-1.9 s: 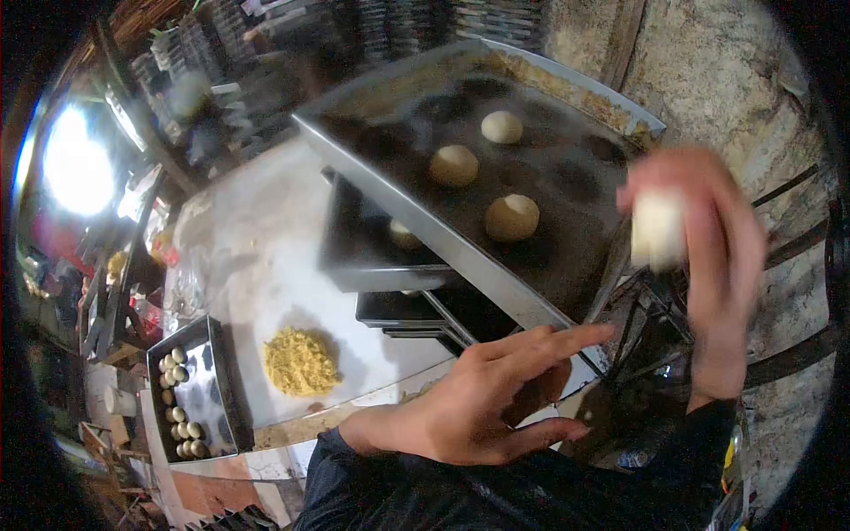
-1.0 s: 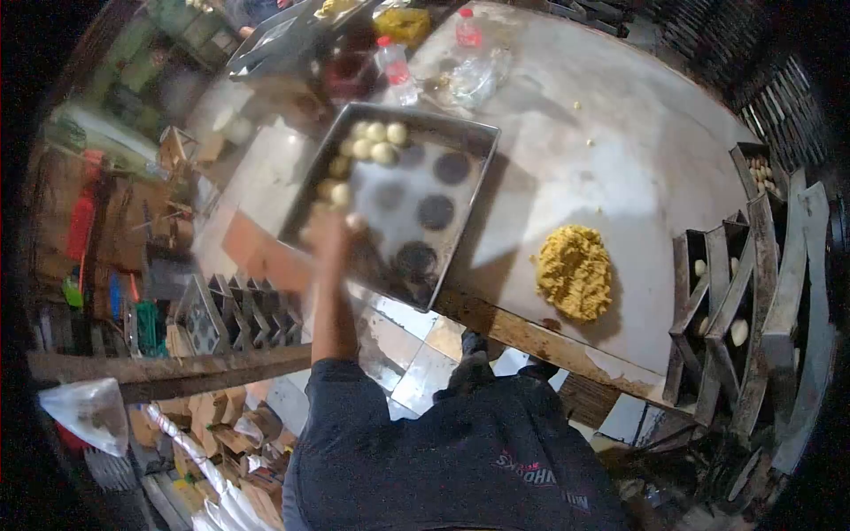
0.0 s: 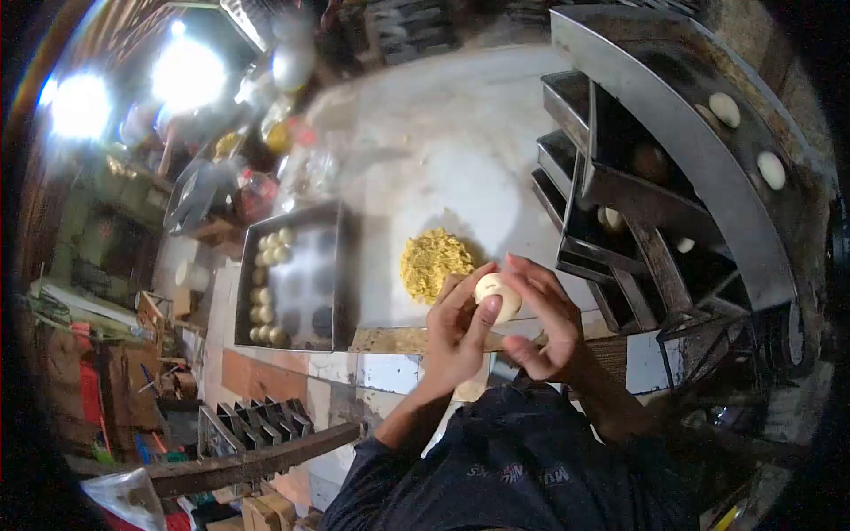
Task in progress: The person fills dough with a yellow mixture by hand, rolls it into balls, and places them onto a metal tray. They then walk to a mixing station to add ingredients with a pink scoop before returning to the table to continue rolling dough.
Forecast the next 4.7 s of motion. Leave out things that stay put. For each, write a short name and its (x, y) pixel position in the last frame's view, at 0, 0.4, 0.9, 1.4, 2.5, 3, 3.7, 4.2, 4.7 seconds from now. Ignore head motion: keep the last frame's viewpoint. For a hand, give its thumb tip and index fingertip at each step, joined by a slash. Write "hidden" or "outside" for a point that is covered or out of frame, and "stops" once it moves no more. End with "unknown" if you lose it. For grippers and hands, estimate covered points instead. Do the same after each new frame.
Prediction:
pale dough ball: (497, 297) (359, 387) (365, 350) (387, 267) (291, 404) (297, 452) (637, 303) (648, 19) hidden
left hand: (499, 302)/(492, 269) (372, 392)/(375, 368) (349, 347)/(367, 330) (379, 260)/(386, 252) (303, 412)/(287, 397) (266, 471)/(294, 457) (667, 286)/(656, 289) (708, 294)/(708, 236) (306, 289)/(298, 281)
right hand: (500, 325)/(508, 267) (366, 364)/(366, 354) (411, 277)/(419, 262) (430, 231)/(424, 225) (289, 408)/(291, 390) (299, 464)/(289, 452) (670, 354)/(682, 310) (644, 39)/(634, 33) (516, 25)/outside

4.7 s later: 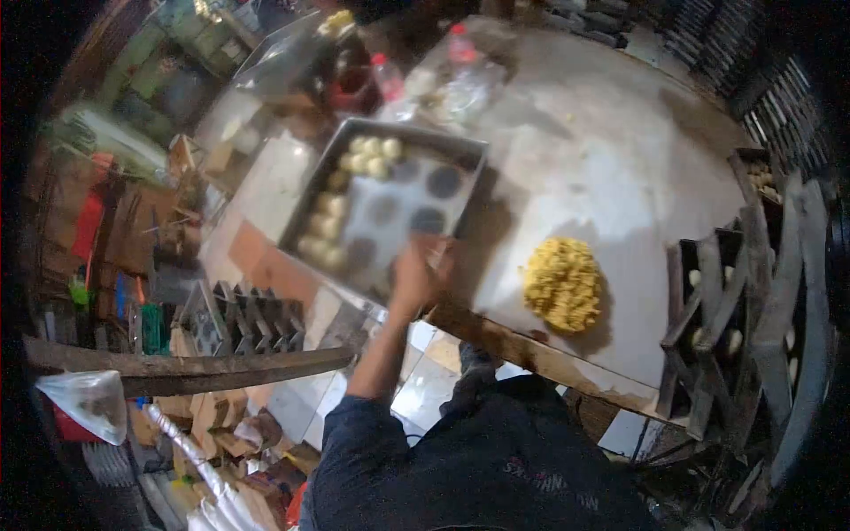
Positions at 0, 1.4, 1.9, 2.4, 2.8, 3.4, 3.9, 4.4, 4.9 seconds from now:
pale dough ball: hidden (627, 421) (476, 388) (519, 276) (568, 244) (475, 316) (326, 449) (432, 509) (708, 503)
left hand: (407, 232)/(401, 217) (648, 443)/(655, 392) (456, 377)/(480, 373) (508, 269)/(518, 253) (566, 243)/(566, 235) (483, 347)/(452, 289) (343, 457)/(331, 442) outside/(443, 504) (732, 503)/(738, 485)

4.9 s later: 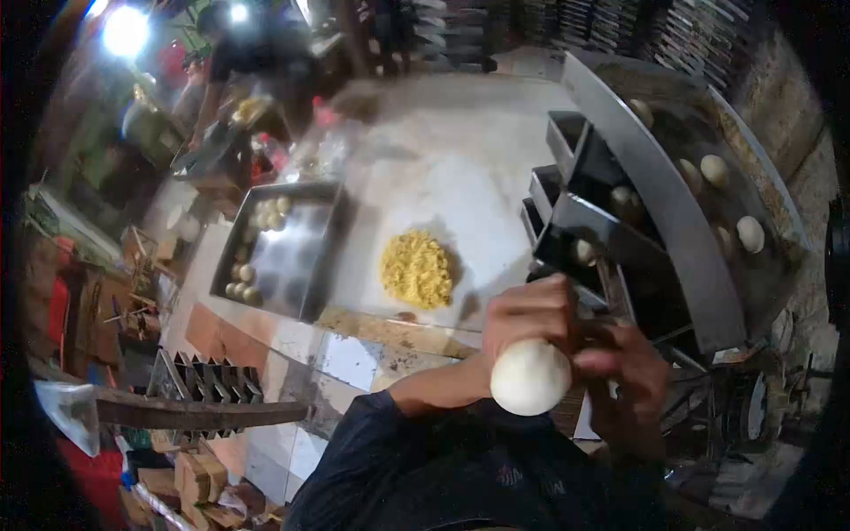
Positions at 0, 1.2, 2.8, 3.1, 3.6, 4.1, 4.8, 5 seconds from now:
left hand: (597, 377)/(574, 345) (381, 475)/(360, 462) unknown
right hand: (568, 384)/(578, 345) (479, 105)/(425, 54) unknown

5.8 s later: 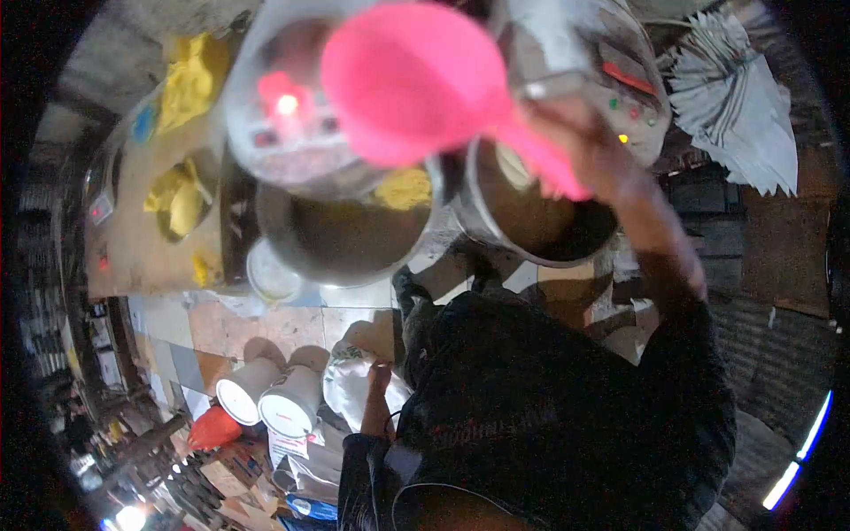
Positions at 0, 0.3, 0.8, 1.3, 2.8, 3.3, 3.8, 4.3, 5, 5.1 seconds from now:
pink plastic scoop: (418, 82) (516, 206) (535, 236) (534, 240) (525, 240) (522, 242) stops
left hand: (390, 355)/(387, 356) (412, 327)/(410, 329) (424, 338)/(417, 331) (437, 328)/(431, 326) (434, 331)/(425, 332) (436, 330)/(429, 330) (440, 326)/(435, 327) (438, 327)/(435, 329) (437, 326)/(433, 325) (433, 327)/(429, 324)
right hand: (516, 102)/(512, 143) (575, 232)/(562, 238) (575, 248)/(563, 259) (574, 243)/(564, 263) (568, 240)/(563, 263) (568, 242)/(561, 265) (569, 250)/(560, 261) (569, 245)/(558, 265) (571, 242)/(564, 267) (573, 241)/(565, 267)

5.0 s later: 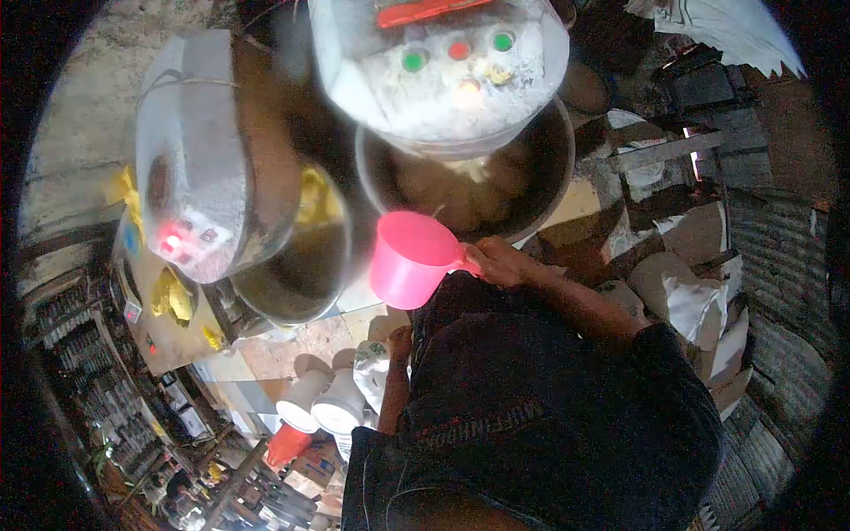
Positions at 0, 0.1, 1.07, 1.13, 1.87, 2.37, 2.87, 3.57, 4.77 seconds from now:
pink plastic scoop: (414, 259) (415, 260) (413, 262) (413, 262) (404, 264) (259, 248) (117, 241) (100, 272) hidden
right hand: (462, 242)/(476, 265) (462, 242)/(476, 265) (461, 246)/(477, 269) (461, 245)/(476, 272) (451, 253)/(463, 260) (304, 268)/(327, 258) (128, 188)/(143, 186) (89, 272)/(83, 261) (162, 406)/(162, 403)

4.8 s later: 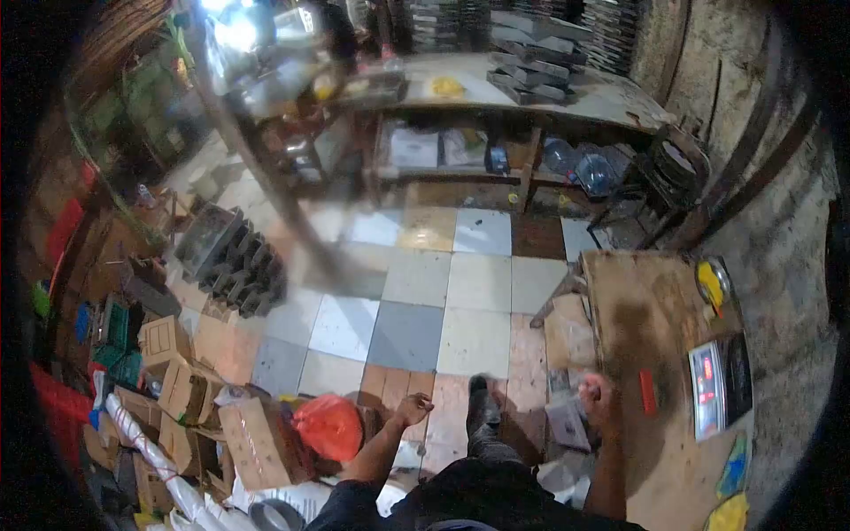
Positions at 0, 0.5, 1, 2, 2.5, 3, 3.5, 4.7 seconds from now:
pale dough ball: hidden hidden hidden (353, 102) (353, 102) (394, 77) (397, 67) (431, 73)
left hand: (427, 404)/(423, 401) (364, 360)/(362, 366) (381, 208)/(378, 213) (384, 92)/(383, 90) (356, 100)/(348, 100) (396, 83)/(389, 75) (395, 73)/(392, 70) (429, 68)/(430, 75)
right hand: (581, 385)/(582, 375) (538, 155)/(539, 156) (455, 94)/(456, 91) (435, 70)/(432, 66) (448, 67)/(449, 65) (422, 76)/(420, 81) (396, 64)/(394, 62) (450, 86)/(449, 85)

